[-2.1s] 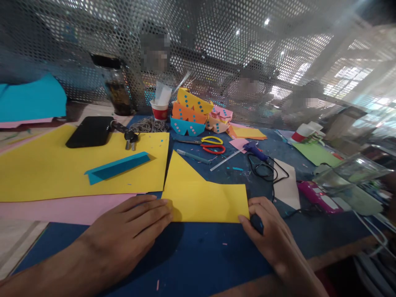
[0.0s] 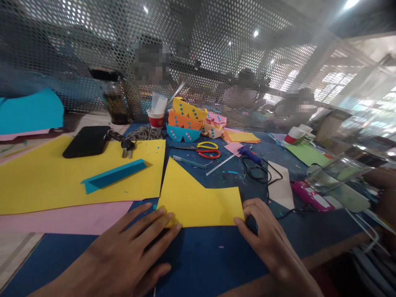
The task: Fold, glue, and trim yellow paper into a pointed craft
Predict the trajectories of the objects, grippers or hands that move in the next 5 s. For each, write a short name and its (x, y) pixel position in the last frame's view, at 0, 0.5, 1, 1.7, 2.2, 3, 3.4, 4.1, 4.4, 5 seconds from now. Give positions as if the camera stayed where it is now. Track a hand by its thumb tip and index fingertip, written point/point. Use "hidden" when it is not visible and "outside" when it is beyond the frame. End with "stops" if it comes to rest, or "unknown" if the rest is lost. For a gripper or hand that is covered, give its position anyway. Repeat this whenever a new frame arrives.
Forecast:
left hand: (174, 261)/(183, 228) (168, 255)/(183, 228) (181, 257)/(192, 230) (184, 257)/(195, 228) (185, 255)/(196, 229) (182, 255)/(195, 232) (180, 256)/(192, 229) (154, 245)/(166, 228) (151, 241)/(159, 227) (148, 239)/(157, 229)
right hand: (242, 214)/(246, 224) (240, 215)/(241, 204) (239, 215)/(237, 212) (196, 218)/(194, 217) (210, 221)/(203, 215) (239, 220)/(232, 210) (245, 220)/(233, 209) stops

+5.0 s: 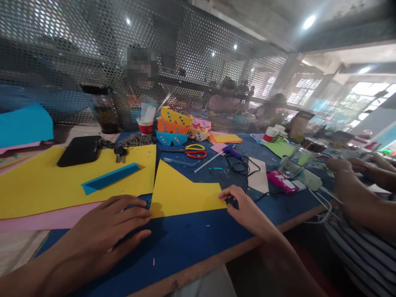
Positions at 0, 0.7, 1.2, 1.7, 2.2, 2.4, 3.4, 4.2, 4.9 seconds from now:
yellow triangular paper: (181, 194) (180, 192) (180, 185) (182, 187) (184, 190) (184, 190) (182, 191) (185, 190) (218, 171)
left hand: (144, 229)/(152, 221) (157, 222)/(168, 218) (184, 203)/(179, 211) (175, 206)/(179, 208) (173, 207)/(178, 207) (171, 209)/(177, 207) (162, 205)/(170, 200) (163, 163)/(163, 162) (174, 173)/(177, 158)
right hand: (231, 207)/(219, 200) (193, 205)/(190, 207) (194, 210)/(189, 205) (203, 211)/(190, 203) (217, 208)/(203, 199) (221, 207)/(206, 198) (218, 190)/(208, 184) (219, 172)/(213, 175) (261, 147)/(253, 149)

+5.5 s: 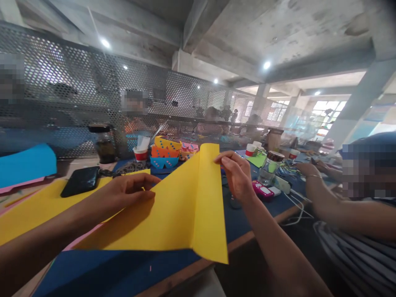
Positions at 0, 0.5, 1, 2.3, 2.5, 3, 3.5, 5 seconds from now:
yellow triangular paper: (176, 213) (168, 244) (161, 230) (156, 220) (156, 221) (156, 220) (156, 219) (156, 217)
left hand: (156, 191)/(159, 187) (159, 215)/(163, 211) (167, 183)/(169, 183) (198, 230)/(197, 224) (197, 231)/(197, 225) (197, 228)/(199, 221) (196, 232)/(197, 223) (191, 244)/(194, 228)
right hand: (220, 157)/(213, 159) (203, 197)/(195, 189) (204, 198)/(203, 195) (203, 208)/(196, 195) (205, 207)/(197, 196) (206, 206)/(197, 196) (206, 205)/(197, 196) (209, 204)/(197, 195)

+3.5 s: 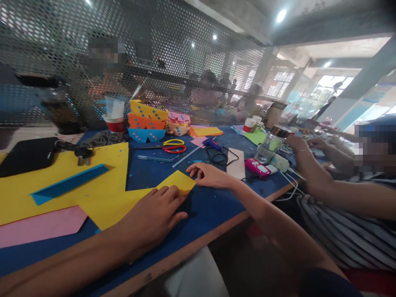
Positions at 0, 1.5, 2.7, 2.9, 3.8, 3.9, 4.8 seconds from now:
yellow triangular paper: (136, 200) (137, 198) (139, 202) (140, 201) stops
left hand: (184, 212)/(186, 203) (178, 224)/(182, 207) (157, 247)/(170, 224) (156, 249)/(170, 223) (155, 253)/(170, 225) (154, 252)/(170, 225) (146, 237)/(165, 224)
right hand: (196, 184)/(187, 174) (200, 184)/(186, 174) (173, 214)/(172, 200) (179, 209)/(173, 198) (200, 184)/(191, 178) (200, 183)/(191, 177) (183, 197)/(181, 192)

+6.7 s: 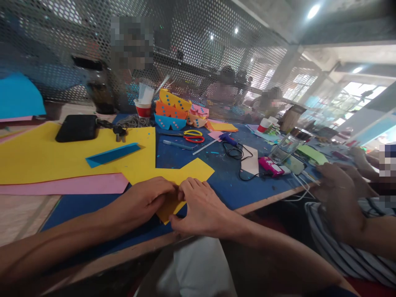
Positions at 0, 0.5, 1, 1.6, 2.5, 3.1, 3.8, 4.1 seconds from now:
yellow triangular paper: (172, 177) (173, 178) (177, 185) (174, 173) (188, 162) (173, 176) (173, 207) (185, 203)
left hand: (165, 193)/(176, 200) (163, 195)/(173, 201) (166, 187)/(173, 193) (160, 162)/(163, 155) (190, 145)/(182, 149) (176, 150)/(167, 155) (185, 157)/(178, 158) (187, 159)/(177, 162)
right hand: (171, 217)/(181, 202) (161, 224)/(176, 207) (206, 167)/(203, 159) (208, 159)/(212, 156) (217, 121)/(213, 123) (200, 132)/(203, 128) (188, 151)/(187, 149) (194, 156)/(190, 154)

